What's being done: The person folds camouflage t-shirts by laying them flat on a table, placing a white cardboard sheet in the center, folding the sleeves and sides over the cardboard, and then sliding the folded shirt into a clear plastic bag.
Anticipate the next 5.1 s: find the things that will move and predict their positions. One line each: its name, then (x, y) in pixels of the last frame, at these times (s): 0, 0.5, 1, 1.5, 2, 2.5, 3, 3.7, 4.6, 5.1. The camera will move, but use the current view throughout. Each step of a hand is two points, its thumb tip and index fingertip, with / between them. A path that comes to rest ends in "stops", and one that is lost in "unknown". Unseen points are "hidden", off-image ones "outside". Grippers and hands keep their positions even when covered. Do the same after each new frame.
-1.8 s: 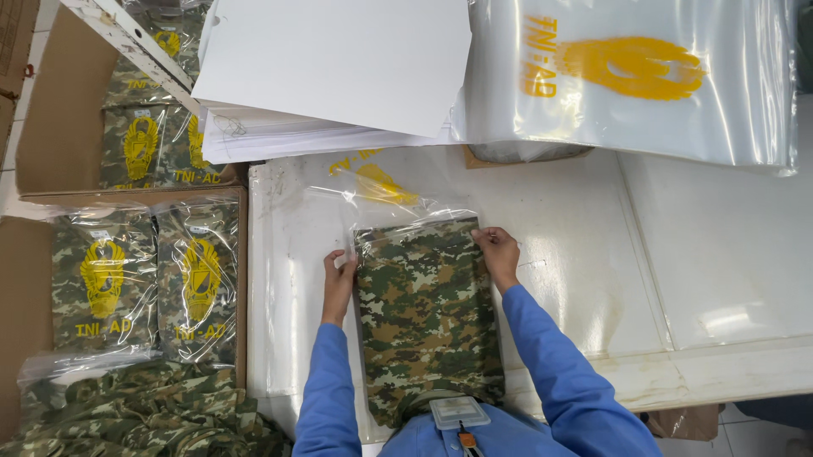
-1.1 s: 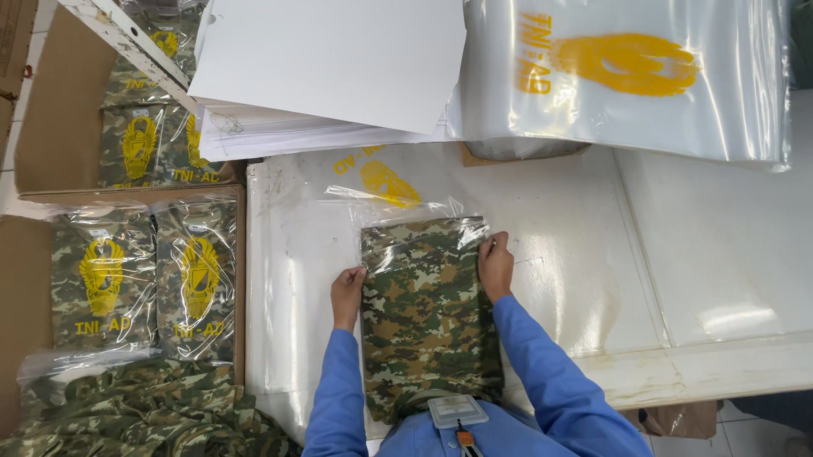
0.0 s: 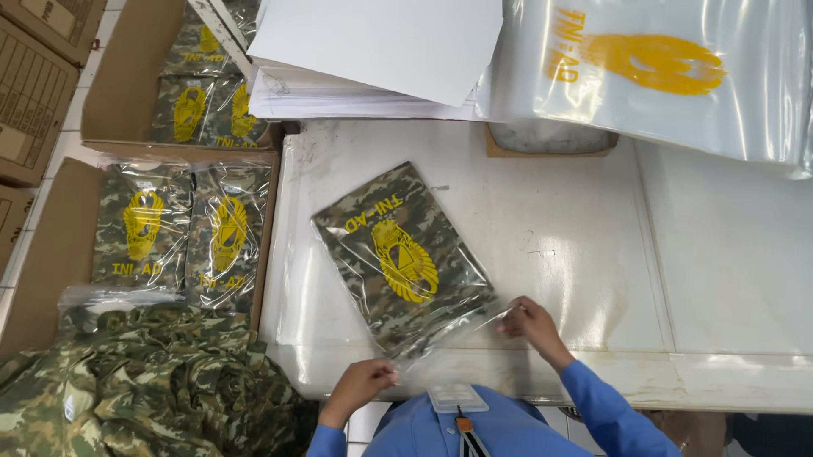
folded camouflage t-shirt: (404, 259) (452, 258) (393, 258) (218, 210) (222, 241) stops
clear plastic bag with yellow emblem: (406, 264) (456, 250) (389, 250) (215, 203) (220, 239) stops
camouflage t-shirt: (140, 394) (140, 394) (140, 394) (140, 394) (140, 394) outside outside outside (531, 359) (592, 359)
left hand: (395, 375)/(395, 380) (409, 309)/(410, 283) (358, 364)/(347, 334) (201, 450)/(214, 418) outside/(178, 433) outside outside outside (477, 346)/(514, 333) (432, 280)/(456, 274)
right hand: (514, 305)/(507, 310) (555, 269)/(564, 256) (428, 264)/(430, 257) (239, 215)/(245, 207) (246, 273)/(258, 258) (97, 426)/(113, 423) outside outside (585, 340)/(598, 323) (522, 410)/(524, 384)

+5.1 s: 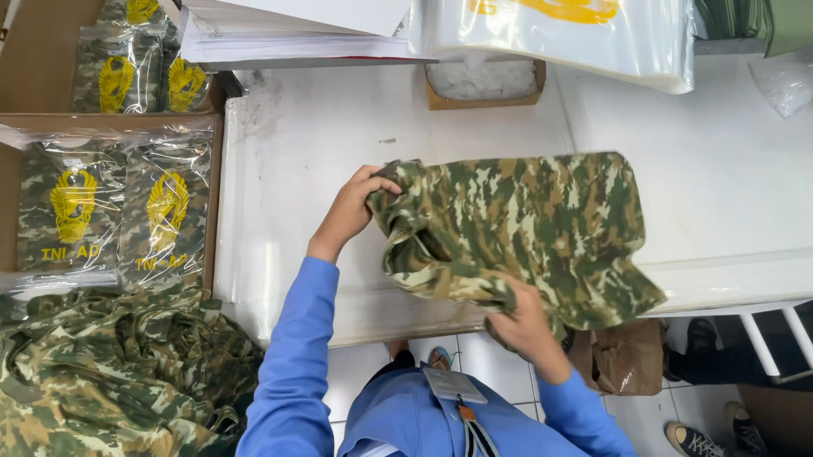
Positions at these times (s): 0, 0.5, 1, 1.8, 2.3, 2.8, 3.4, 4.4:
camouflage t-shirt: (521, 239) (454, 255) (439, 271) (427, 274) (429, 265) (440, 245) (439, 225) (468, 217)
left hand: (379, 200)/(400, 189) (345, 262)/(308, 251) (284, 292)/(286, 278) (348, 203)/(349, 183) (332, 197)/(317, 182) (336, 150)/(320, 134) (279, 289)/(252, 275) (378, 221)/(370, 202)
right hand: (470, 309)/(471, 287) (563, 264)/(589, 259) (580, 285)/(603, 268) (541, 188)/(548, 183) (537, 191)/(538, 177) (531, 143)/(539, 130) (541, 242)/(555, 223) (391, 55)/(389, 17)

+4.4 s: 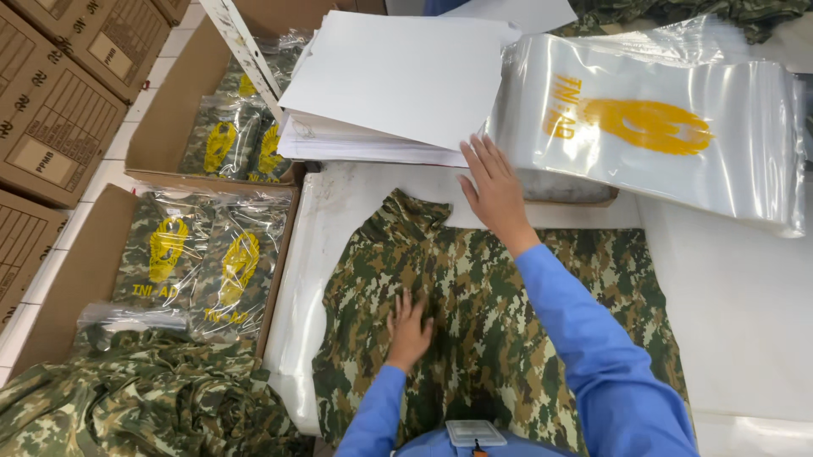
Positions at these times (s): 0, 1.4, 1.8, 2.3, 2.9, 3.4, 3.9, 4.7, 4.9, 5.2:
camouflage t-shirt: (489, 324) (489, 324) (489, 324) (489, 324) (489, 324) (489, 324) (509, 316) (503, 349) (517, 343) (509, 346)
white cardboard sheet: (396, 76) (462, 344) (420, 337) (411, 339) (402, 338) (406, 336) (417, 367) stops
left hand: (429, 320)/(422, 297) (342, 377)/(334, 358) (311, 397)/(289, 382) (366, 384)/(341, 365) (368, 387)/(342, 365) (358, 361)/(343, 359) (364, 244)/(354, 233) (339, 329)/(347, 322) (341, 333)/(347, 327) (342, 336)/(347, 335)
right hand: (463, 178)/(465, 148) (545, 340)/(548, 327) (492, 351)/(497, 343) (488, 349)/(494, 339) (480, 349)/(491, 337) (484, 342)/(496, 332) (623, 249)/(618, 226) (630, 322)/(642, 312) (463, 283)/(467, 267) (445, 332)/(434, 328)

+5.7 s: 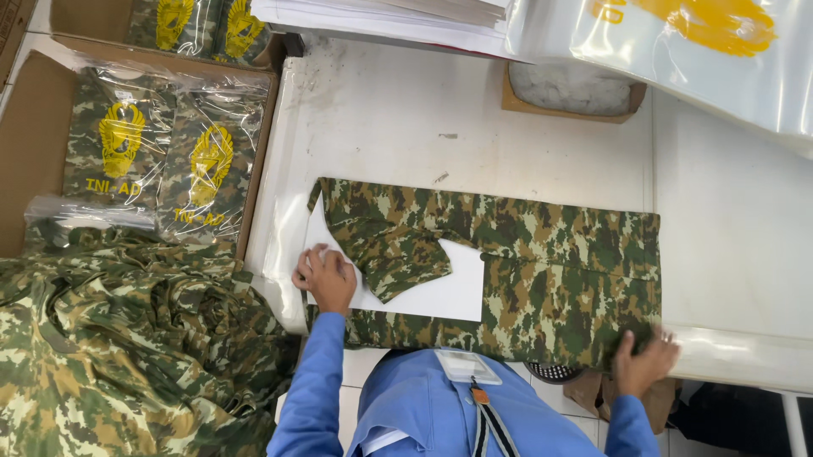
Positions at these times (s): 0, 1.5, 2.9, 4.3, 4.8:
camouflage t-shirt: (498, 273) (488, 257) (492, 255) (478, 246) (486, 246)
left hand: (345, 268)/(345, 265) (392, 255)/(380, 257) (340, 224)/(332, 222) (334, 237)/(321, 236) (332, 236)/(320, 238)
right hand: (628, 333)/(655, 325) (608, 260)/(634, 252) (352, 232)/(353, 223) (523, 82)/(538, 64) (375, 195)/(369, 188)

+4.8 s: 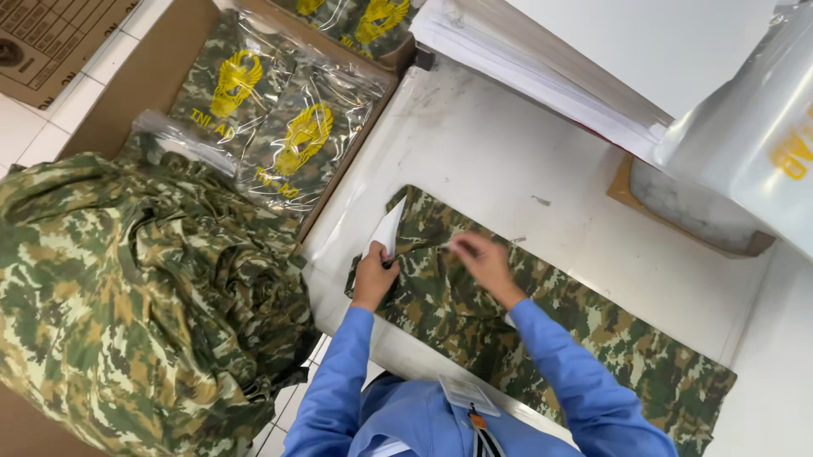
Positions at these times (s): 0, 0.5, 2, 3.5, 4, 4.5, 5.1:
camouflage t-shirt: (540, 330) (536, 331) (506, 320) (432, 282) (430, 302) (430, 299) (430, 294)
white cardboard sheet: (387, 231) (387, 231) (387, 231) (384, 209) (432, 213) (430, 207) (430, 202)
small clear plastic clip: (450, 245) (395, 260) (376, 258) hidden hidden hidden hidden
left hand: (395, 261)/(383, 259) (392, 267)/(382, 264) (449, 292)/(459, 266) (413, 296)/(388, 270) (383, 233)/(370, 230) (376, 221)/(374, 212) (375, 215)/(367, 213)
right hand: (454, 243)/(452, 236) (403, 259)/(401, 260) (622, 374)/(620, 340) (491, 301)/(506, 286) (487, 245)/(492, 242) (485, 223)/(492, 216) (489, 215)/(497, 212)

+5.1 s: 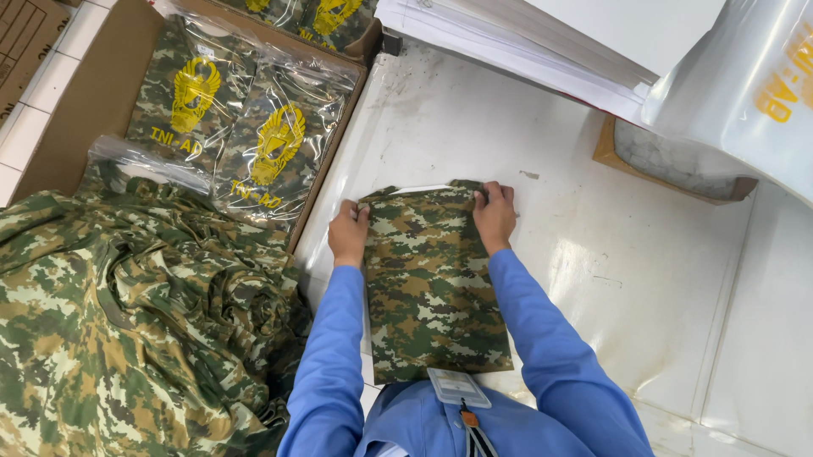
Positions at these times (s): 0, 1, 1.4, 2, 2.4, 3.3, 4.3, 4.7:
camouflage t-shirt: (432, 282) (505, 241) (516, 274) stops
clear plastic bag with yellow emblem: hidden outside outside outside outside (480, 269) (468, 268) (460, 264)
left hand: (365, 210)/(356, 209) (421, 307)/(438, 307) (450, 349)/(456, 332) (448, 346)/(451, 332) (476, 315)/(484, 304) (418, 229)/(421, 213) (521, 319)/(523, 322) (503, 323)/(516, 319)
right hand: (480, 194)/(488, 190) (561, 339)/(554, 329) (638, 278)/(619, 268) (730, 127)/(755, 135) (743, 179)/(742, 191) (577, 309)/(594, 310) (528, 327)/(539, 312) (541, 324)/(556, 298)

